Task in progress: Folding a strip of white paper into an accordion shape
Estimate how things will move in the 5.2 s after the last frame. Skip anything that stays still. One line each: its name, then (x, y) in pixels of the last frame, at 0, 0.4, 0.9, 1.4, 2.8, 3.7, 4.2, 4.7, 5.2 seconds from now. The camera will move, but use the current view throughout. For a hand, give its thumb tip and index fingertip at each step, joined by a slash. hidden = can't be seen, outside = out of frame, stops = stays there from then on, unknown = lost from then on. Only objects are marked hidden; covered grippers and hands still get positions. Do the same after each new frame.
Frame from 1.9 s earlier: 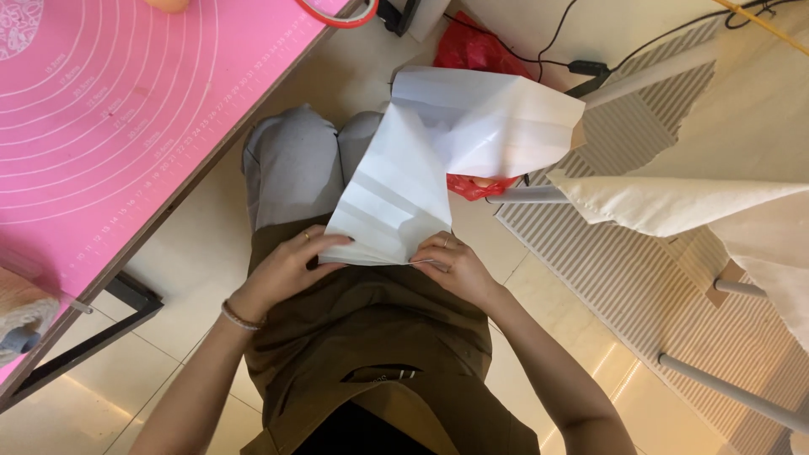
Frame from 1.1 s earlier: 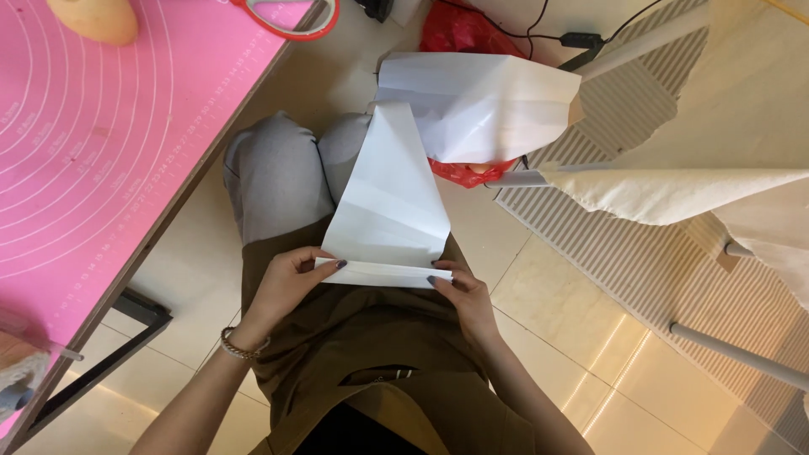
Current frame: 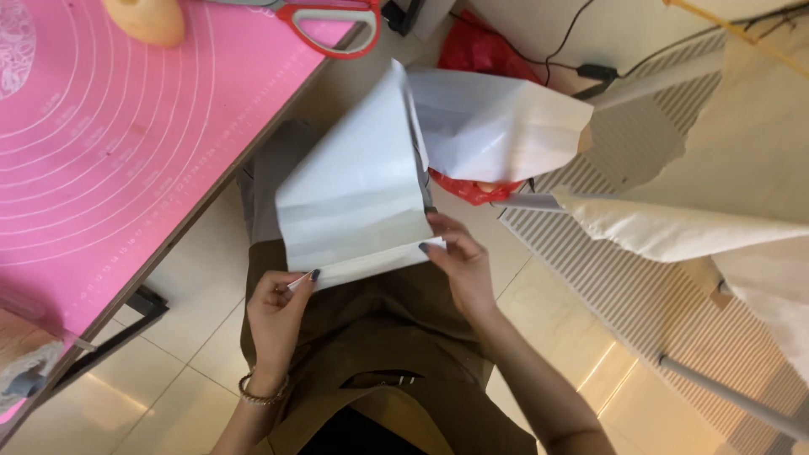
strip of white paper: (360, 196) (380, 203) (382, 195) (379, 201) (373, 210) (373, 216) (376, 218) (377, 212) (381, 208)
left hand: (311, 280)/(301, 281) (333, 271)/(327, 268) (341, 256)/(335, 253) (336, 268)/(294, 223) (331, 283)/(308, 247) (333, 309)/(328, 303) (340, 293)/(327, 281) (334, 276)/(312, 271) (350, 244)/(323, 224)
right hand: (422, 248)/(432, 245) (434, 269)/(436, 261) (430, 264)/(434, 252) (444, 265)/(481, 217) (427, 288)/(439, 249) (432, 302)/(434, 294) (424, 287)/(434, 289) (422, 278)/(438, 262) (396, 325)/(417, 264)

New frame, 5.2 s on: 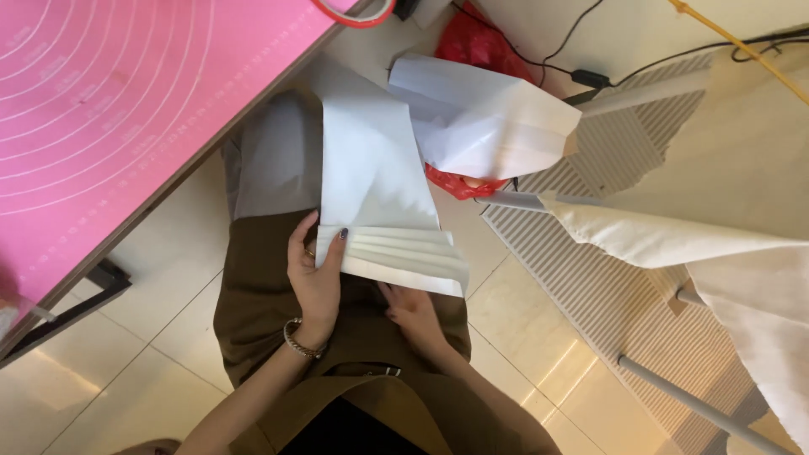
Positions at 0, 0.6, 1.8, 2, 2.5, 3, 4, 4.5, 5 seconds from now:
strip of white paper: (377, 200) (377, 183) (401, 170) (398, 169) (396, 183) (396, 192) (378, 183) (376, 175) (378, 174)
left hand: (343, 233)/(315, 210) (349, 232)/(303, 204) (383, 285)/(373, 234) (400, 271)/(391, 216) (368, 247)/(355, 205) (369, 245)/(360, 209) (343, 225)/(334, 205) (339, 223)/(331, 205) (336, 217)/(303, 199)
right hand: (380, 318)/(404, 259) (378, 243)/(380, 223) (414, 192)/(394, 184) (404, 195)/(386, 200) (403, 238)/(372, 223) (373, 268)/(374, 229) (440, 233)/(439, 208) (424, 235)/(441, 210) (437, 230)/(447, 209)

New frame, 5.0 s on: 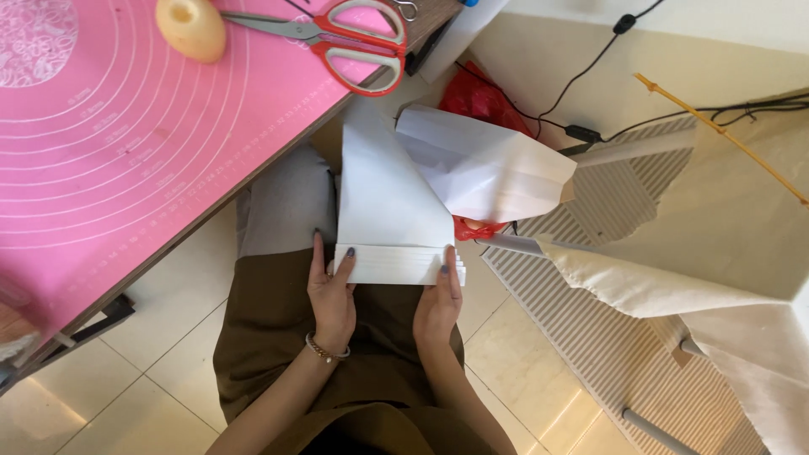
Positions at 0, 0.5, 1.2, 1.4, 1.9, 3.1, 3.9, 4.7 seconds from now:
strip of white paper: (389, 215) (391, 220) (404, 260) (410, 263) (412, 252) (432, 267) (420, 247) (415, 264)
left hand: (349, 254)/(318, 236) (358, 268)/(344, 233) (341, 304)/(341, 281) (349, 315)/(347, 275) (373, 311)/(380, 271) (441, 270)/(463, 222) (425, 248)/(436, 184) (413, 290)/(414, 249)
right hand: (443, 269)/(454, 249) (453, 269)/(493, 251) (442, 316)/(454, 278) (401, 348)/(413, 302) (391, 313)/(393, 266) (435, 288)/(436, 259) (416, 290)/(417, 228) (419, 287)/(418, 278)

